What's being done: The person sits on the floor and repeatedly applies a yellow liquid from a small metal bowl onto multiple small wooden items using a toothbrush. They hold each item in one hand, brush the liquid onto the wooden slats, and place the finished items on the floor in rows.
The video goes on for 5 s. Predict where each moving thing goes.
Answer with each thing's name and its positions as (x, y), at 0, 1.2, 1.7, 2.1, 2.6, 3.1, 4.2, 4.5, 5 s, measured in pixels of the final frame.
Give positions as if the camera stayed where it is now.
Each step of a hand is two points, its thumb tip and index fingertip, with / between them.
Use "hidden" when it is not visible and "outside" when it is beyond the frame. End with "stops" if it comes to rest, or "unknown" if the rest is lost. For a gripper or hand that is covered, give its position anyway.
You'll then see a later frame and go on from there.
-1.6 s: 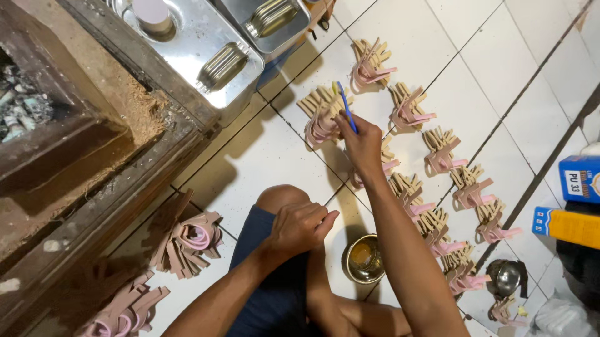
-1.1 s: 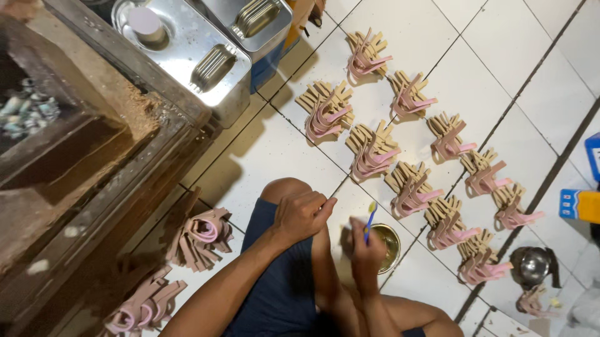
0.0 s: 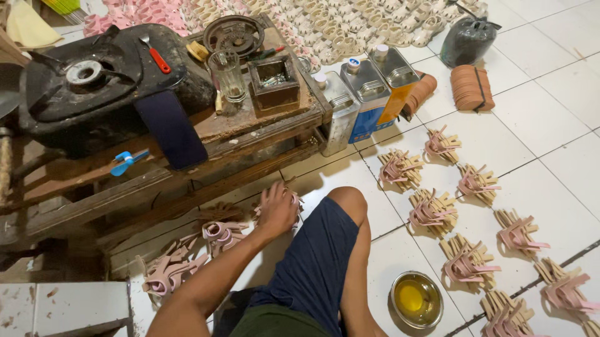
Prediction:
blue toothbrush: hidden (387, 282) (399, 300) (374, 293) (329, 246) (395, 248) (423, 317) (449, 309) (462, 301)
pink sandal upper with tan straps: (292, 203) (300, 203) (285, 206) (281, 198) (295, 213) (355, 269) (417, 283) (423, 292) (426, 291)
left hand: (301, 199)/(297, 175) (296, 198)/(296, 189) (279, 192)/(281, 185) (273, 202)/(274, 194) (285, 210)/(289, 189) (348, 241)/(358, 243) (411, 256)/(420, 263) (422, 270)/(431, 269) (430, 277)/(439, 276)
right hand: (463, 306)/(461, 308) (375, 284)/(376, 278) (384, 300)/(381, 295) (359, 292)/(359, 288) (311, 248)/(321, 236) (377, 266)/(372, 255) (409, 317)/(419, 308) (427, 303)/(452, 293) (431, 295)/(464, 286)

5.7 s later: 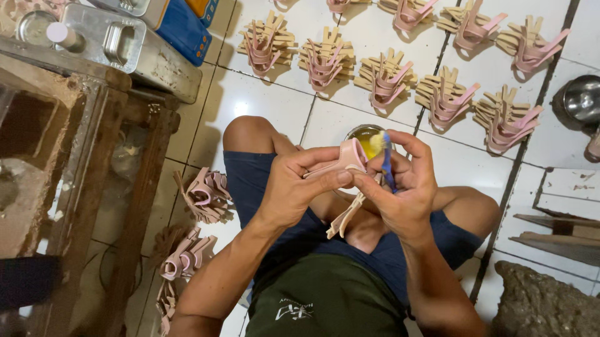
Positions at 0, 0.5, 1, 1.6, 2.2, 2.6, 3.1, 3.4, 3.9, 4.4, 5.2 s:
blue toothbrush: (386, 161) (386, 162) (456, 164) (433, 165) (426, 163) (443, 187) (440, 185) (433, 182) (375, 155) (466, 168) (421, 184)
pink sandal upper with tan straps: (350, 178) (347, 204) (347, 169) (356, 178) (355, 177) (368, 187) (356, 209) (350, 228) (319, 188) (313, 184) (355, 216)
left hand: (341, 173)/(350, 153) (345, 192)/(347, 144) (327, 173)/(328, 147) (334, 183)/(345, 178) (347, 174)/(344, 148) (360, 191)/(369, 172) (356, 201)/(363, 176) (357, 199)/(365, 190) (310, 184)/(309, 165) (301, 154)/(309, 146) (360, 172)/(376, 165)
right hand: (356, 179)/(390, 136) (368, 176)/(364, 168) (417, 164)/(428, 143) (390, 166)/(393, 162) (388, 169)/(391, 167) (415, 188)/(400, 183) (409, 190)/(401, 187) (397, 191)/(392, 184) (380, 160)/(379, 156) (470, 178)/(472, 170) (429, 199)/(429, 184)

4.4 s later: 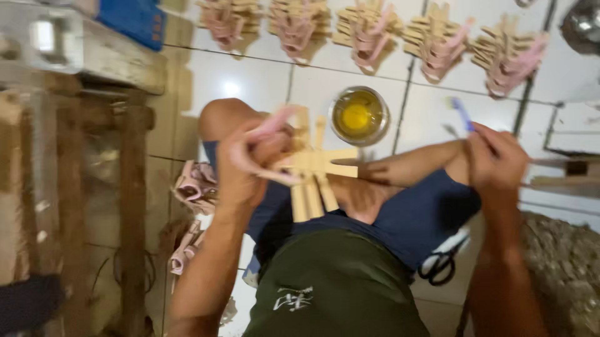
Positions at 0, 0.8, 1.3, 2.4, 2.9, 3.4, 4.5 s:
blue toothbrush: (463, 115) (411, 143) (451, 126) (431, 124) (430, 130) (426, 127) (421, 131)
pink sandal upper with tan straps: (292, 161) (339, 190) (359, 180) (364, 170) (360, 167) stops
left hand: (273, 130)/(283, 119) (337, 141)/(356, 130) (348, 189)/(352, 163) (344, 194)/(346, 188) (353, 173)/(363, 159) (355, 176)/(356, 149) (348, 167)/(357, 155)
right hand: (468, 126)/(470, 116) (421, 158)/(419, 142) (429, 145)/(419, 131) (396, 150)/(396, 153) (391, 152)/(393, 145) (390, 147)/(392, 146) (383, 148)/(387, 147)

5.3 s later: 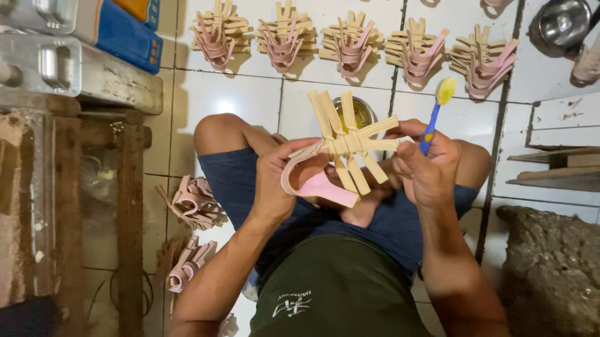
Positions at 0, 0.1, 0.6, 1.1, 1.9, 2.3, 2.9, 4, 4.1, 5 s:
blue toothbrush: (432, 122) (433, 119) (431, 125) (425, 137) (396, 147) (387, 162) (390, 145) (391, 154) (402, 148) (415, 149)
pink sandal upper with tan straps: (335, 153) (335, 152) (335, 159) (339, 169) (343, 207) (332, 210) (329, 215) (327, 183) (326, 180) (334, 169)
left hand: (322, 168)/(319, 141) (323, 168)/(321, 142) (309, 147)/(309, 126) (330, 173)/(326, 149) (341, 225)/(364, 193) (328, 229)/(354, 192) (310, 241)/(355, 201) (313, 210)/(344, 164) (311, 207)/(343, 163) (339, 166)/(346, 147)
right hand: (406, 143)/(401, 126) (409, 145)/(396, 133) (409, 143)/(399, 130) (388, 158)/(380, 148) (367, 173)/(372, 171) (406, 182)/(395, 156) (402, 155)/(396, 140) (410, 165)/(400, 149) (416, 159)/(406, 147) (392, 159)/(392, 151)

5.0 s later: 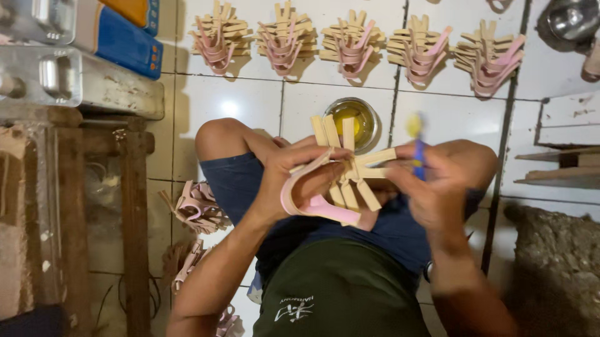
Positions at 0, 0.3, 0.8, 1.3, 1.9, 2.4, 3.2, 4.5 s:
blue toothbrush: (418, 153) (431, 134) (400, 158) (409, 137) (397, 155) (404, 153) (420, 148) (391, 158)
pink sandal upper with tan straps: (336, 174) (347, 179) (340, 190) (337, 193) (333, 190) (320, 167) (313, 161) (309, 160)
left hand: (341, 172)/(347, 153) (306, 164)/(329, 145) (350, 193)/(355, 160) (346, 195)/(355, 160) (342, 185)/(353, 154) (319, 155)/(329, 128) (312, 150)/(322, 130) (315, 151)/(322, 119)
right hand: (395, 163)/(395, 154) (399, 154)/(403, 150) (417, 168)/(406, 149) (420, 147)/(411, 131) (417, 164)/(411, 145) (418, 167)/(415, 147) (431, 161)/(422, 149) (406, 172)/(403, 157)

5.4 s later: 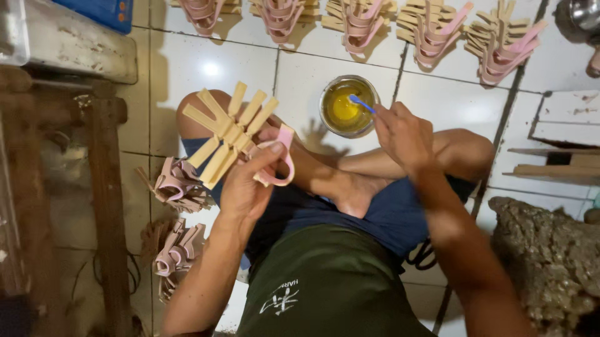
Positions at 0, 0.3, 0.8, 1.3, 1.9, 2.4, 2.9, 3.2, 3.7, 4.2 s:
blue toothbrush: (366, 106) (478, 109) (397, 138) (400, 149) (442, 161) (362, 173) (389, 139) (397, 122) outside outside
pink sandal upper with tan straps: (240, 139) (255, 123) (312, 123) (314, 124) (323, 109) (346, 121) (365, 98) (371, 79) outside outside
left hand: (277, 148)/(269, 126) (307, 136)/(296, 117) (356, 137)/(340, 89) (354, 141)/(331, 71) (339, 117)/(345, 114) (347, 116)/(366, 126) (313, 144)/(311, 115) (248, 107)/(239, 85) (246, 108)/(242, 96) (249, 106)/(242, 92)
right hand: (376, 118)/(373, 110) (487, 137)/(483, 130) (407, 157)/(412, 140) (419, 167)/(418, 153) (421, 154)/(434, 148) (357, 174)/(359, 158) (373, 143)/(377, 142) (384, 125)/(384, 120) outside outside

